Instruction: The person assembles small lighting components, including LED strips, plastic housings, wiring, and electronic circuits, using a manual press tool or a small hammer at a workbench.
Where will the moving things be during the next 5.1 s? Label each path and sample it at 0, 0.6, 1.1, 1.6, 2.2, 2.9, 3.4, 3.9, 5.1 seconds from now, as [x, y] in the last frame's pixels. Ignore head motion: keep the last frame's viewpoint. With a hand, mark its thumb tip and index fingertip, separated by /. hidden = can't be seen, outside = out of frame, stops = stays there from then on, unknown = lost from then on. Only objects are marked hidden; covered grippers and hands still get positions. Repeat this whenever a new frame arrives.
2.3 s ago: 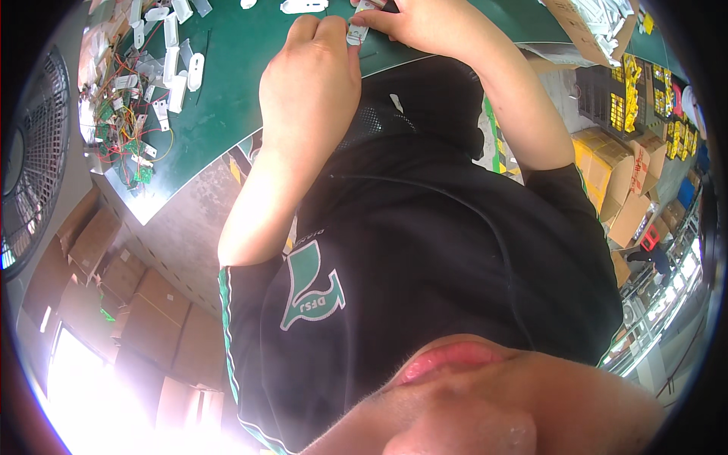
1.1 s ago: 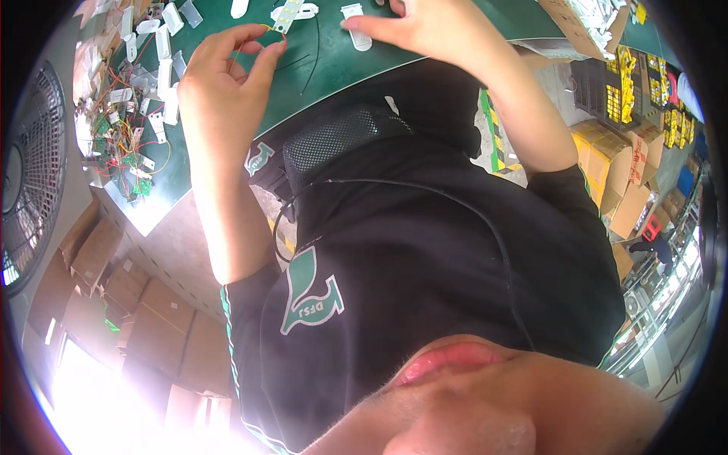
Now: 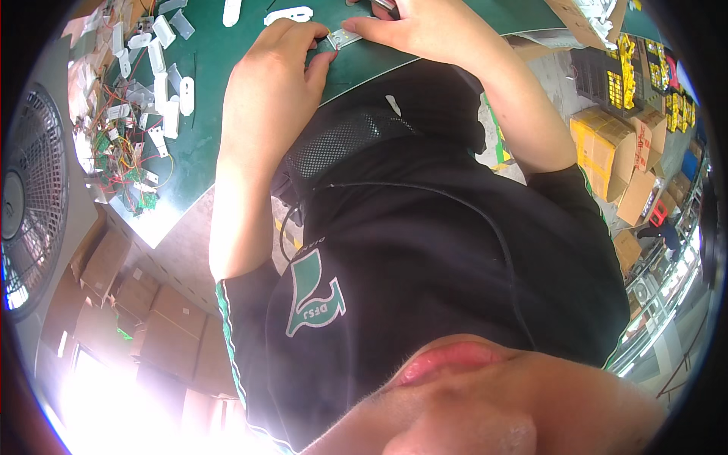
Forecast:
left hand: [327, 53]/[322, 33] [329, 55]/[322, 36] [327, 24]/[322, 19] [327, 59]/[320, 49] [333, 79]/[339, 59] [327, 69]/[327, 61] [328, 76]/[339, 60] [318, 84]/[339, 59] [331, 94]/[350, 56]

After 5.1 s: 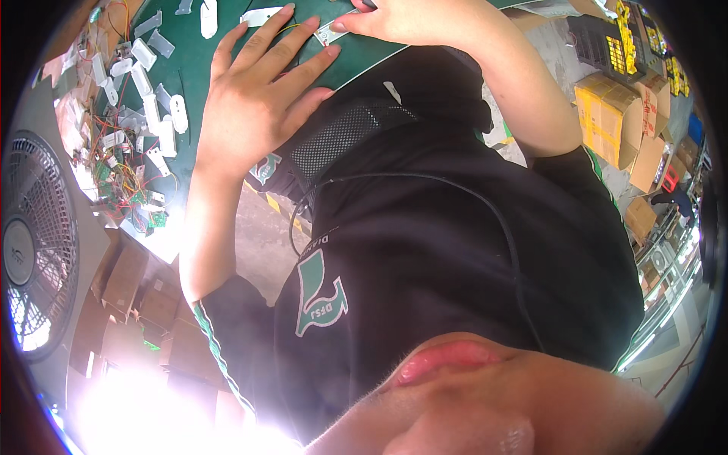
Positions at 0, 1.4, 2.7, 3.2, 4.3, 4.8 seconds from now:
small hammer with black grip: [366, 3] [367, 2] hidden hidden outside outside
LED strip wired to a green circuit board: [329, 33] [329, 31] [347, 25] [338, 27] stops
white plastic housing: [333, 32] [334, 30] [350, 23] stops
left hand: [327, 90]/[341, 49] [331, 92]/[340, 49] [352, 92]/[344, 49] [342, 85]/[337, 47] stops
right hand: [351, 20]/outside [352, 19]/outside outside outside [367, 9]/[386, 11] [361, 17]/[378, 14]

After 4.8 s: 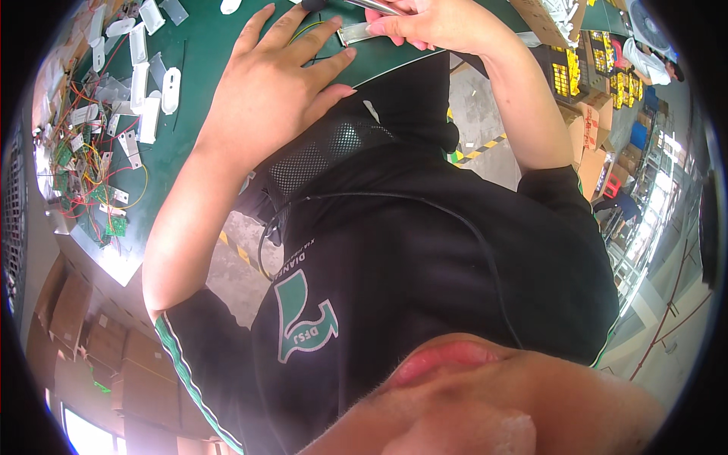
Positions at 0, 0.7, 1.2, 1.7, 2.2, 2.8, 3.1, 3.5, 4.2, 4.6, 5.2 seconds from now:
small hammer with black grip: [373, 6] [372, 6] [372, 12] [372, 17] [368, 18] [366, 19] [366, 19] [366, 18] [409, 35] [404, 39] [458, 42]
right hand: [371, 31]/[386, 31] [370, 31]/[381, 23] [388, 9]/[393, 14] [376, 39]/[381, 18] [372, 38]/[378, 23] [370, 39]/[382, 28] [369, 40]/[382, 29] [364, 40]/[382, 29] [415, 50]/[414, 29] [428, 53]/[431, 33] [438, 42]/[444, 24]

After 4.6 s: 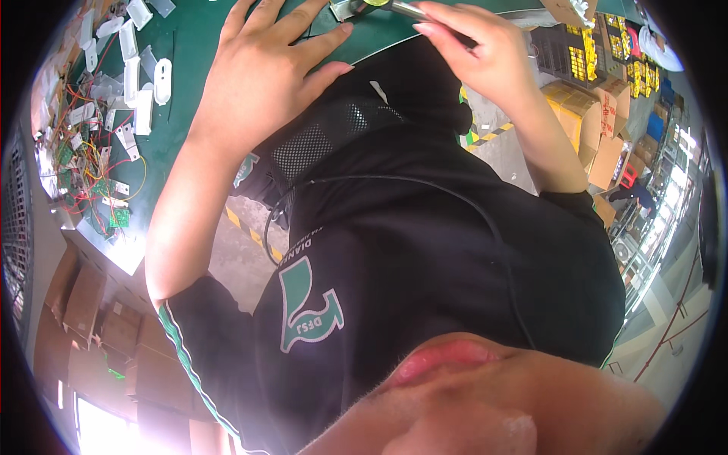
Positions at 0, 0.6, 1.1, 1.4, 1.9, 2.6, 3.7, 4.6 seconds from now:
small hammer with black grip: [409, 13] [468, 16] [395, 14] [401, 12] [461, 12] hidden outside outside
LED strip wired to a green circuit board: [340, 13] hidden hidden hidden [357, 8] [357, 8] hidden hidden
white plastic housing: hidden hidden hidden hidden hidden hidden [137, 25] [113, 53]
right hand: [436, 27]/[439, 7] [447, 15]/outside [410, 31]/[409, 9] [418, 26]/[417, 5] outside outside/[422, 6] outside/[399, 0] outside

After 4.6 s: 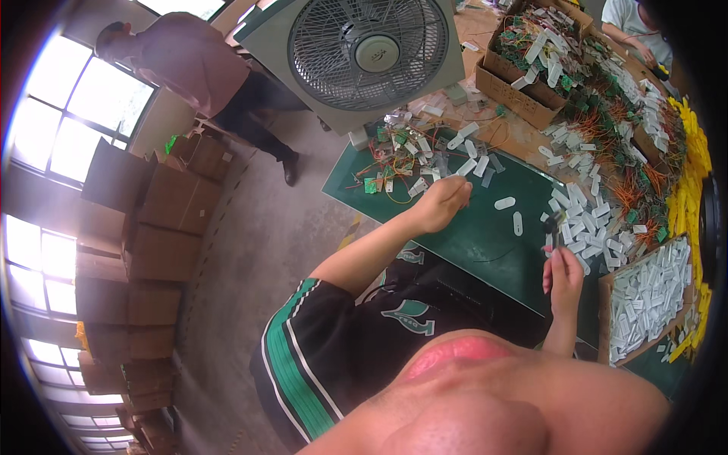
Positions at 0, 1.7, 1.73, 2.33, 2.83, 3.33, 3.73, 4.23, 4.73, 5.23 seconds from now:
small hammer with black grip: [556, 246] [593, 227] [593, 228] [596, 206] [570, 217] [569, 217] [567, 220] [566, 218] stops
bunch of wired LED circuit boards: [591, 127] [591, 127] [591, 127] [591, 127] [582, 143] [581, 137] [582, 138] [582, 139] [571, 152] [571, 155]
white plastic housing: [465, 168] [541, 204] [541, 206] [545, 205] [545, 205] hidden hidden hidden hidden hidden
left hand: [471, 185]/[468, 200] [523, 195]/[521, 185] [525, 193]/[522, 184] [553, 163]/[547, 155] [585, 138]/[562, 117] [576, 132]/[565, 115] [570, 135]/[561, 119] [569, 132]/[560, 118] [565, 142]/[553, 124] [546, 149]/[543, 124]
right hand: [556, 253]/[545, 252] [619, 199]/[607, 186] [620, 199]/[607, 186] [608, 197]/[590, 188] [566, 214]/[556, 227] [565, 212]/[558, 225] [561, 213]/[555, 225] stops

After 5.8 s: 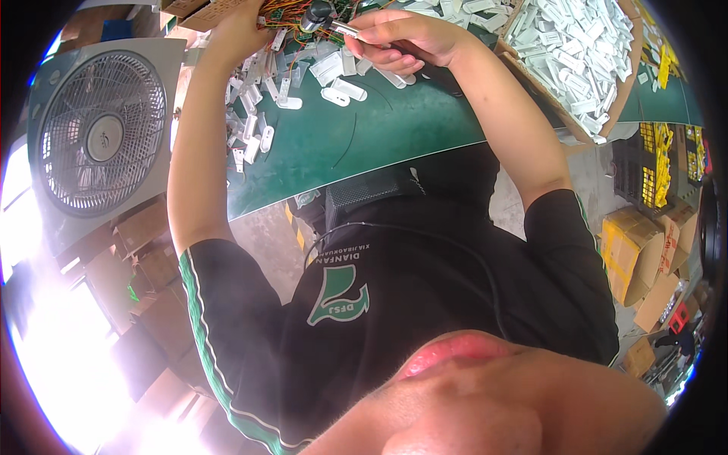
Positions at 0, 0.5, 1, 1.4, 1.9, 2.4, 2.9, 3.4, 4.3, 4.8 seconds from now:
small hammer with black grip: [362, 35] [366, 31] [371, 25] [371, 20] [371, 21] [369, 18] hidden hidden hidden [365, 63]
green circuit board with red and yellow wires: hidden hidden hidden hidden hidden [226, 25] [264, 91] [291, 144] stops
green circuit board with red and yellow wires: hidden hidden hidden hidden hidden hidden [310, 80] [320, 81] [320, 78] [222, 134]
left hand: [277, 23]/outside outside outside outside [273, 2]/outside outside [231, 73]/[231, 66] [266, 129]/[262, 102] [270, 151]/[267, 146] [182, 162]/[185, 154]
right hand: [363, 38]/[366, 58] [366, 26]/[368, 44] [372, 25]/[374, 46] [374, 21]/[374, 40] [369, 24]/[372, 44] [372, 15]/[374, 36] [373, 13]/[375, 36] [374, 17]/[376, 42] [359, 67]/[374, 66] [365, 84]/[382, 74]

